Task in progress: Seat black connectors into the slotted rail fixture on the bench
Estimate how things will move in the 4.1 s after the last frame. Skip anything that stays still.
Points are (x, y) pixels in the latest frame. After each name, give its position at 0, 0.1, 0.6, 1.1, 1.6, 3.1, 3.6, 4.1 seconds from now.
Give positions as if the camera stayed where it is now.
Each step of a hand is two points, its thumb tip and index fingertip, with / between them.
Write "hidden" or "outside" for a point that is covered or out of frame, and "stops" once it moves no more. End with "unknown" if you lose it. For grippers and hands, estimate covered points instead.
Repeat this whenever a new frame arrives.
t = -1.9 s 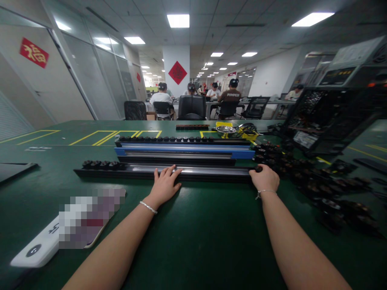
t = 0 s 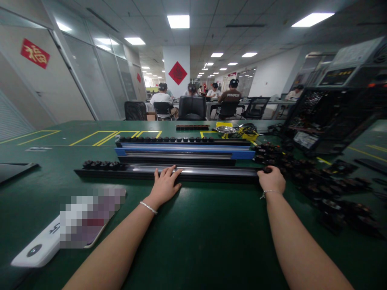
small black connector: (267, 170) (267, 170) (270, 170) (271, 170) (274, 171) (284, 168) hidden hidden
right hand: (260, 172)/(266, 168) (260, 172)/(267, 168) (263, 172)/(269, 167) (265, 172)/(270, 168) (266, 172)/(271, 168) (281, 170)/(280, 165) (256, 169)/(252, 168) (256, 170)/(251, 167)

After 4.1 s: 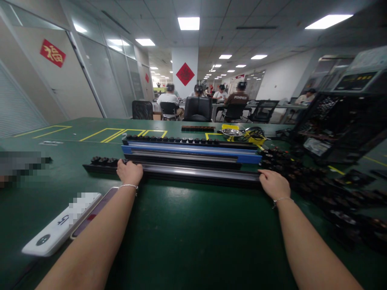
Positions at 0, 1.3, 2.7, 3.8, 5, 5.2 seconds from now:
small black connector: hidden (129, 164) (134, 164) (137, 164) (140, 164) (141, 164)
left hand: (138, 165)/(132, 163) (141, 165)/(135, 163) (143, 166)/(141, 163) (145, 166)/(144, 164) (147, 166)/(147, 164) (147, 166)/(148, 164)

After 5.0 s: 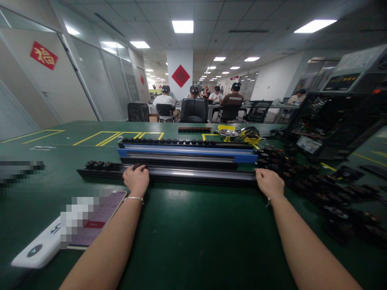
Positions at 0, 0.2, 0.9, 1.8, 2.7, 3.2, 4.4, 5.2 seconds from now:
small black connector: (137, 167) (137, 167) (140, 166) (143, 167) (146, 167) (148, 167) (150, 167) (154, 167)
left hand: (144, 169)/(144, 167) (144, 169)/(145, 167) (146, 168)/(146, 167) (148, 168)/(146, 169) (150, 169)/(150, 168) (151, 169)/(151, 168) (154, 169)/(157, 169) (157, 170)/(160, 169)

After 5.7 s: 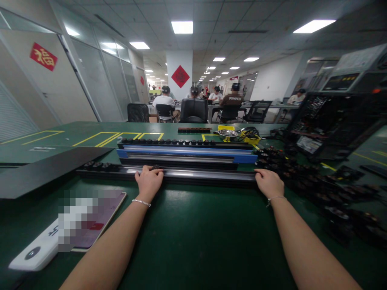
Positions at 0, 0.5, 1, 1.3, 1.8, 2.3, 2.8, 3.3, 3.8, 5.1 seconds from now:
small black connector: (156, 168) (157, 168) (158, 168) (159, 168) (161, 168) (162, 168) (163, 168) (164, 168) (166, 169) (167, 169)
left hand: (159, 171)/(162, 170) (160, 171)/(163, 171) (161, 172)/(164, 171) (161, 172)/(163, 170) (164, 173)/(167, 171) (164, 173)/(167, 171) (165, 173)/(168, 171) (166, 173)/(168, 171) (167, 174)/(170, 171) (169, 174)/(172, 171)

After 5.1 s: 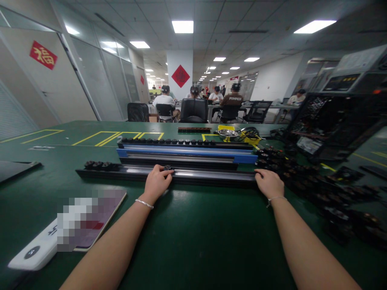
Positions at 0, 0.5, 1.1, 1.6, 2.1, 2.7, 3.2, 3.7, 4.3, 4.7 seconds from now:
small black connector: (167, 168) (168, 168) (170, 168) (172, 168) (173, 168) (176, 170) (178, 170) (179, 170) stops
left hand: (169, 174)/(172, 171) (169, 174)/(173, 171) (171, 175)/(175, 172) (172, 175)/(175, 172) (173, 176)/(177, 173) (173, 177)/(178, 174) (174, 177)/(179, 176) (174, 178)/(178, 176) (174, 178)/(176, 174) (174, 179)/(177, 173)

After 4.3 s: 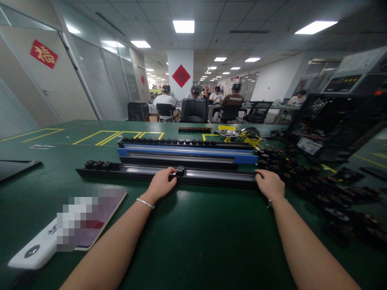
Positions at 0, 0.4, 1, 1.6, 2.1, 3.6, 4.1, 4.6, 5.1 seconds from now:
small black connector: (180, 171) (182, 171) (183, 171) (185, 171) (186, 171) (189, 171) stops
left hand: (174, 178)/(177, 173) (175, 179)/(178, 173) (177, 180)/(180, 173) (179, 182)/(182, 172) (180, 182)/(183, 171) (183, 187)/(186, 175) stops
right hand: (258, 174)/(254, 172) (259, 175)/(254, 172) (259, 174)/(254, 172) (259, 174)/(254, 172) (259, 174)/(254, 172) (259, 175)/(254, 173) (253, 174)/(249, 171) (210, 183)/(205, 175) (205, 186)/(198, 176)

